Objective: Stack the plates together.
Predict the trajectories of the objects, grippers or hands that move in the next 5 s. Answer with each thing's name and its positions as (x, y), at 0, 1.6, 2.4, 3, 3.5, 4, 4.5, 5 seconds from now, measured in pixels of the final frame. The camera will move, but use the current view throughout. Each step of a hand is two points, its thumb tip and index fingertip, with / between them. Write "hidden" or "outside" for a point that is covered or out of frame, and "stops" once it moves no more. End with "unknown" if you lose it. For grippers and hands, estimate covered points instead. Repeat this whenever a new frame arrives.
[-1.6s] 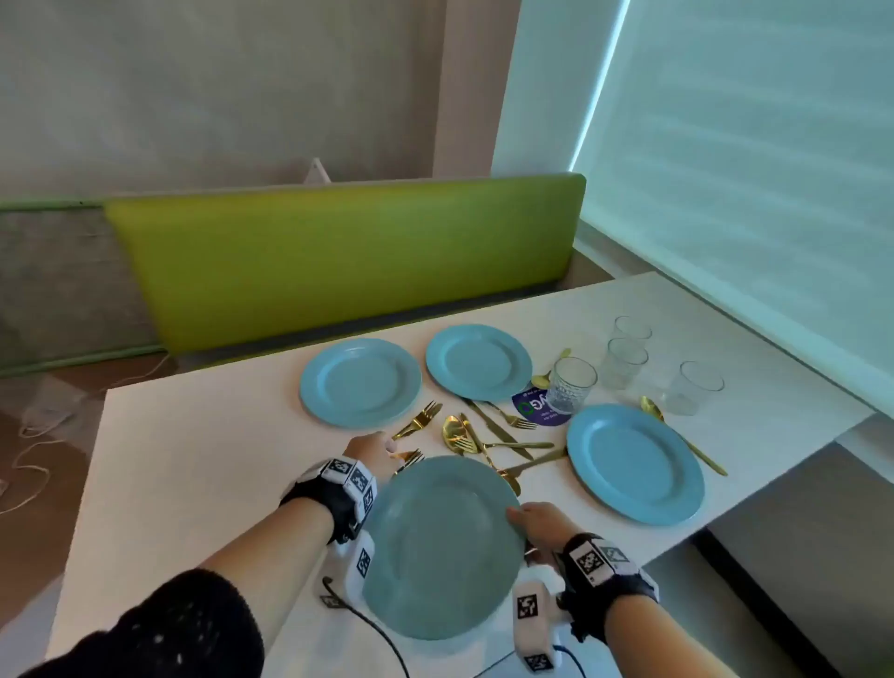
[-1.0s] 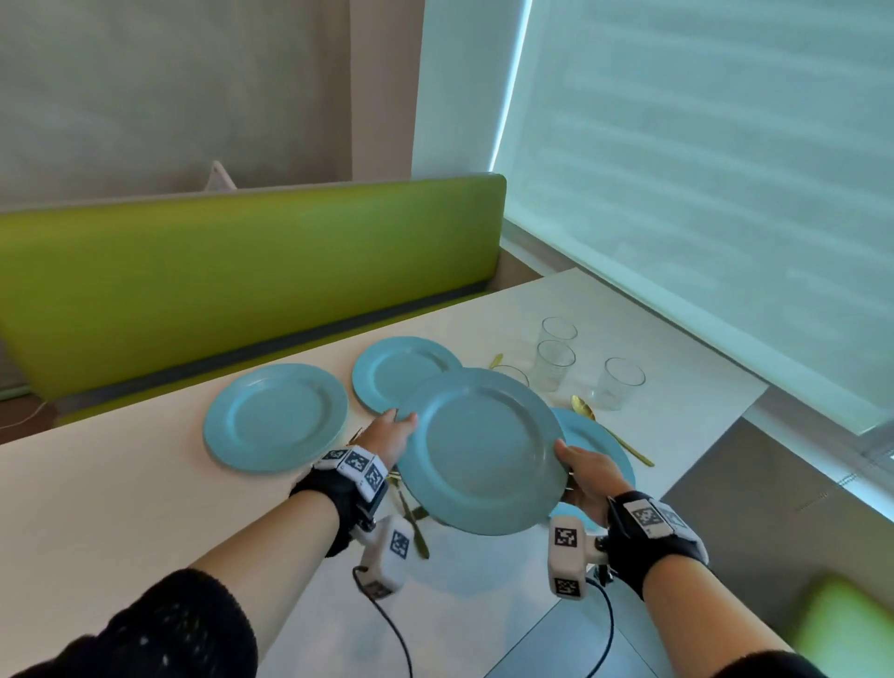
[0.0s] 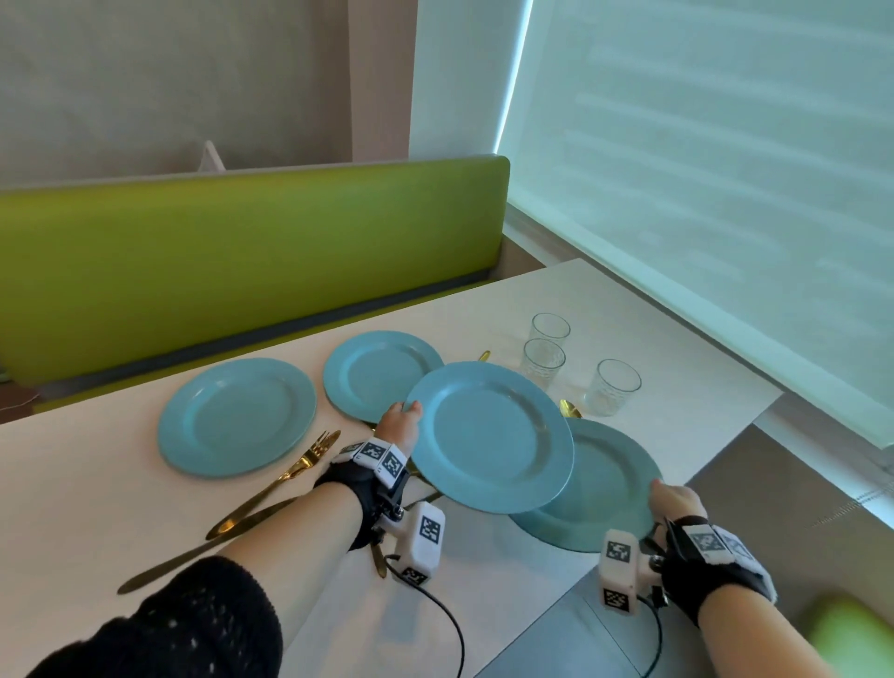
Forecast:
light blue plate: (490, 436) (366, 400) (316, 376) (306, 392) (301, 388) (287, 382) (207, 452) (122, 518)
light blue plate: (237, 415) (234, 415) (210, 396) hidden hidden hidden hidden hidden
light blue plate: (379, 373) (379, 373) (379, 373) (394, 368) (393, 354) (333, 349) hidden hidden
left hand: (416, 401)/(415, 409) (174, 427)/(173, 436) (172, 375)/(182, 384) (208, 361)/(218, 380) (200, 360)/(220, 383) (158, 355)/(178, 374) (43, 444)/(43, 452) outside
right hand: (657, 482)/(657, 507) (401, 352)/(397, 374) (366, 325)/(363, 342) (413, 389)/(428, 402) (412, 369)/(406, 388) (351, 350)/(333, 368) (255, 414)/(255, 434) (148, 458)/(160, 480)

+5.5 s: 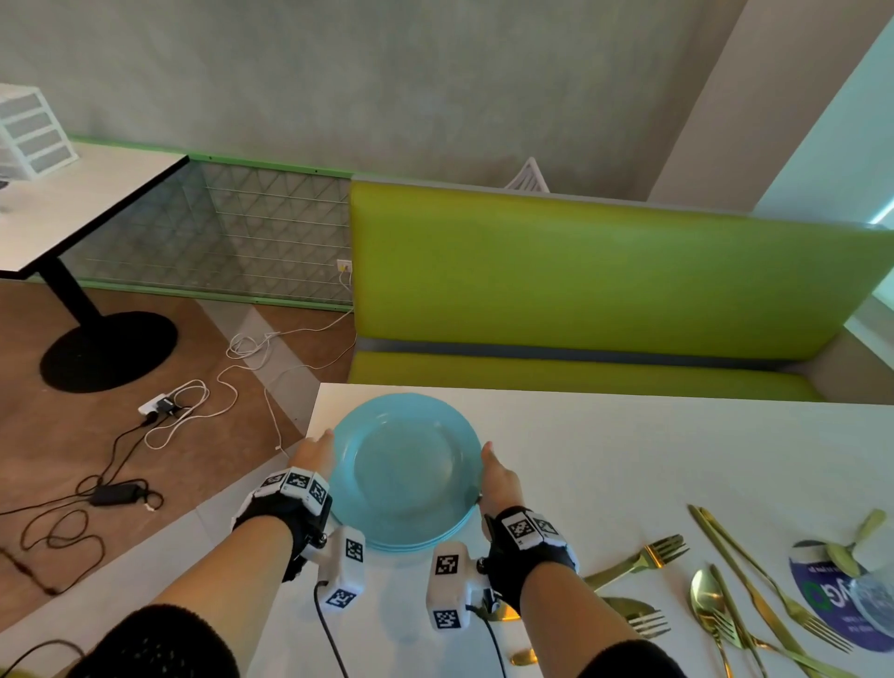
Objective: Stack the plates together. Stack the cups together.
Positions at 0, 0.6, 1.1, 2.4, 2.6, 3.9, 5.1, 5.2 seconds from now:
light blue plate: (405, 468) (395, 442) stops
clear drinking glass: (877, 598) (877, 598) (877, 598) (892, 581) (875, 554) (381, 583) (340, 545) (339, 552)
clear drinking glass: outside outside outside outside outside (502, 653) (414, 571) (413, 573)
left hand: (329, 432)/(323, 452) (329, 414)/(317, 431) (620, 467)/(613, 455) outside outside/(880, 537) (417, 640)/(371, 572) (378, 593)/(311, 536) (377, 604)/(294, 533)
right hand: (477, 441)/(462, 469) (492, 436)/(479, 461) (774, 577)/(769, 594) outside outside outside/(506, 607) (401, 609)/(443, 545) (405, 614)/(448, 545)

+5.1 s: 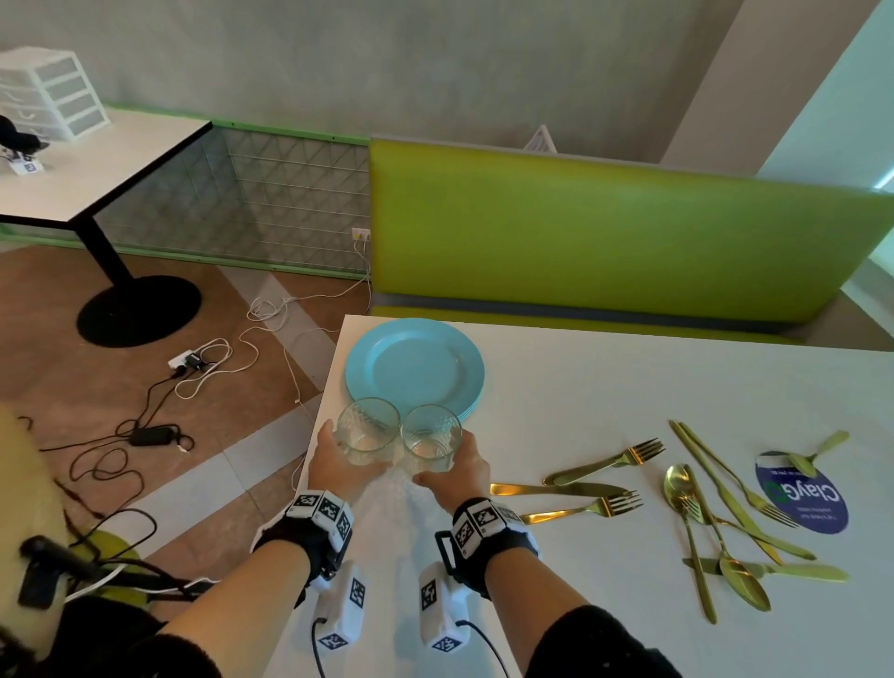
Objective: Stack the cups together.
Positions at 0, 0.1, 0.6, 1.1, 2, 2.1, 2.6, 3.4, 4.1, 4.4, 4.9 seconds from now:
clear drinking glass: outside outside outside outside outside outside outside (499, 496) (364, 501) (357, 490) (364, 485)
clear drinking glass: outside outside outside outside outside outside outside (590, 540) (432, 519) (427, 503) (427, 496)
left hand: (399, 463)/(343, 426) (399, 469)/(330, 419) (531, 385)/(466, 322) (873, 434)/(863, 424) outside outside outside (533, 545)/(486, 478) (390, 545)/(358, 491) (388, 532)/(358, 484) (461, 517)/(357, 411)
right hand: (418, 475)/(453, 434) (422, 479)/(457, 435) (620, 486)/(652, 450) outside outside outside outside (559, 567)/(597, 517) (413, 557)/(451, 496) (405, 542)/(450, 479) (495, 535)/(530, 470)

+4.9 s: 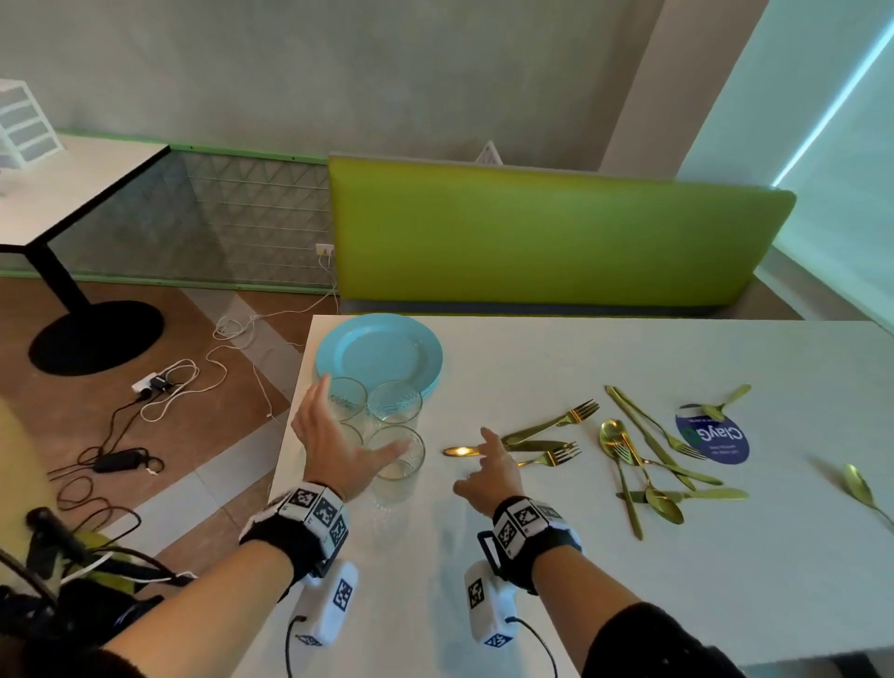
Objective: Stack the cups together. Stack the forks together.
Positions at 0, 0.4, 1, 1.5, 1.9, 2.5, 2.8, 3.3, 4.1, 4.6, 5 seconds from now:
gold fork: (552, 422) (552, 422) (552, 422) (565, 406) (564, 377) (575, 380) (571, 379) (559, 400) (514, 386) (514, 394) (534, 397)
gold fork: (665, 466) (665, 466) (665, 466) (651, 462) (649, 464) (708, 446) (678, 404) (558, 413) hidden hidden hidden
gold fork: (538, 460) (538, 460) (538, 460) (538, 460) (538, 460) (538, 460) (538, 460) (529, 466) (513, 475) (526, 480) (556, 428)
left hand: (416, 445)/(327, 381) (540, 415)/(537, 405) (542, 419)/(541, 425) (567, 408)/(565, 411) (566, 386)/(566, 386) (577, 387)/(574, 384) (575, 385)/(575, 387) (563, 400)/(568, 409) (513, 387)/(516, 399) (511, 403)/(516, 404) (536, 407)/(538, 403)
right hand: (455, 483)/(482, 429) (629, 490)/(627, 475) (735, 482)/(722, 475) (669, 454)/(662, 451) (675, 465)/(666, 456) (744, 430)/(735, 429) (703, 417)/(698, 423) (557, 420)/(557, 421) (537, 445)/(545, 465) (533, 461)/(536, 467) (563, 409)/(568, 423)

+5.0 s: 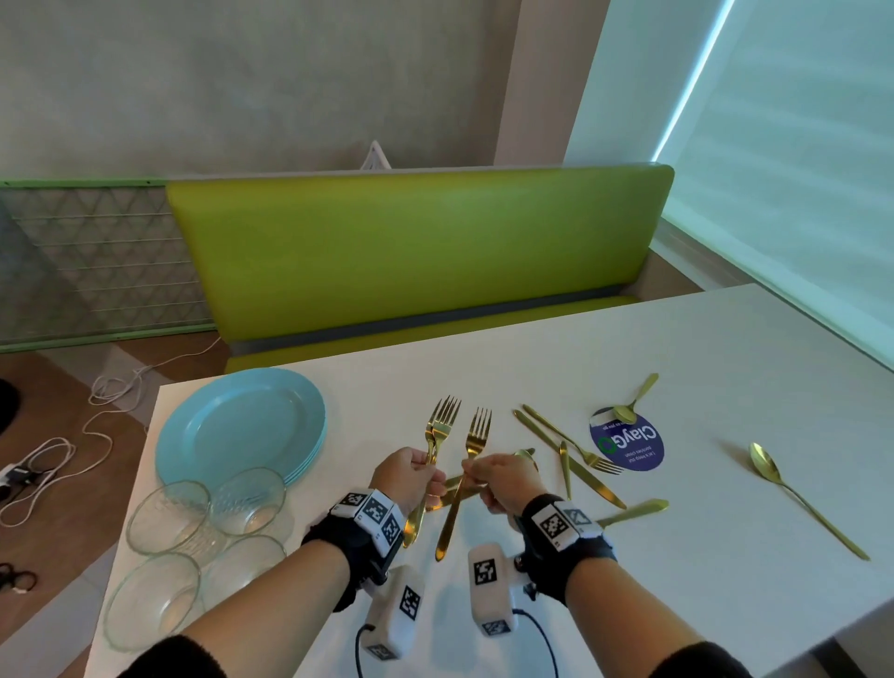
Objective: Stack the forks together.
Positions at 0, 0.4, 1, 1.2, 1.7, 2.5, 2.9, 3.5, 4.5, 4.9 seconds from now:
gold fork: (433, 445) (481, 441) (501, 435) (502, 430) (474, 421) (482, 416) (475, 511) (473, 457) (476, 463) (487, 469)
gold fork: (573, 443) (573, 443) (573, 443) (573, 443) (573, 443) (522, 475) (489, 495) hidden hidden hidden
gold spoon: (541, 514) (541, 514) (541, 514) (541, 514) (541, 514) (541, 514) (541, 514) (538, 512) (487, 468) (492, 475)
left hand: (430, 465)/(433, 458) (478, 457)/(485, 458) (491, 446)/(506, 454) (489, 447)/(504, 451) (466, 428)/(479, 439) (475, 427)/(481, 436) (488, 472)/(495, 482) (469, 470)/(480, 483) (481, 467)/(489, 475) (491, 489)/(500, 481)
right hand: (461, 460)/(467, 479) (483, 444)/(489, 460) (497, 439)/(500, 451) (497, 440)/(501, 449) (582, 439)/(583, 438) (555, 460)/(553, 451) (497, 461)/(489, 466) (547, 486)/(548, 485) (485, 470)/(484, 480) (490, 476)/(497, 486)

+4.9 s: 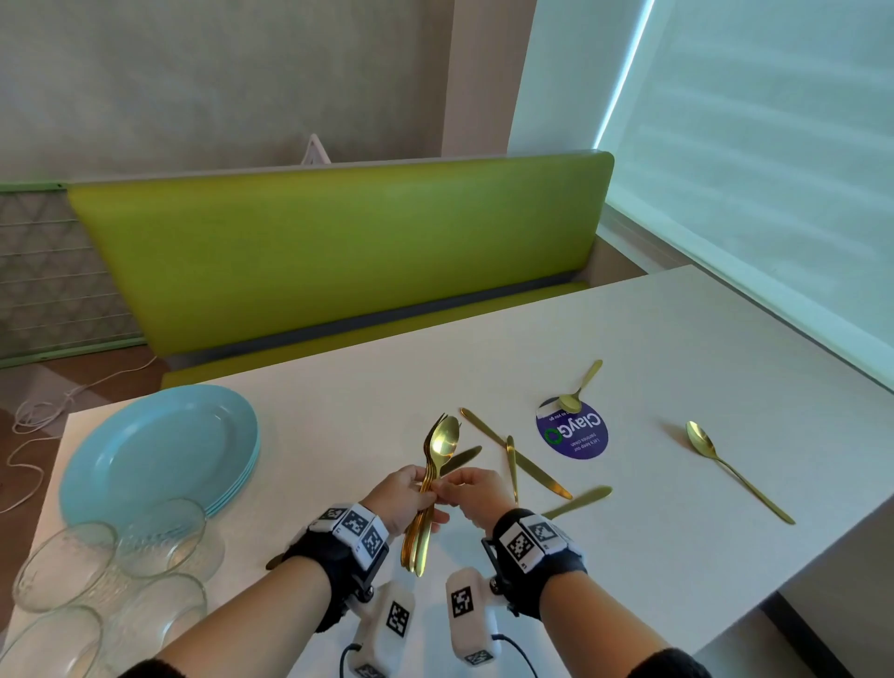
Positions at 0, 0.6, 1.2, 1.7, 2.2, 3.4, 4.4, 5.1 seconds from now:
gold fork: (429, 472) (427, 456) (406, 456) (443, 471) (481, 478) (486, 415) (548, 409) (607, 423)
gold spoon: (434, 478) (433, 441) (409, 433) hidden hidden hidden hidden hidden
gold spoon: (513, 470) (523, 491) (497, 466) (456, 485) (488, 479) hidden hidden hidden
gold spoon: (580, 387) (580, 387) (580, 387) (580, 387) (580, 387) (573, 404) (551, 401) hidden
gold spoon: (733, 470) (733, 470) (733, 470) (733, 470) (733, 470) (733, 470) (733, 470) (705, 427)
left hand: (433, 493)/(441, 484) (429, 477)/(439, 465) (413, 460)/(421, 456) (453, 474)/(458, 468) (489, 481)/(495, 486) (494, 415)/(499, 414) (563, 425)/(562, 411) (610, 442)/(619, 430)
right hand: (432, 480)/(437, 490) (526, 476)/(506, 476) (507, 460)/(500, 462) (457, 484)/(455, 489) (487, 496)/(481, 499) (581, 390)/(570, 393) (555, 411)/(557, 418) (694, 432)/(695, 434)

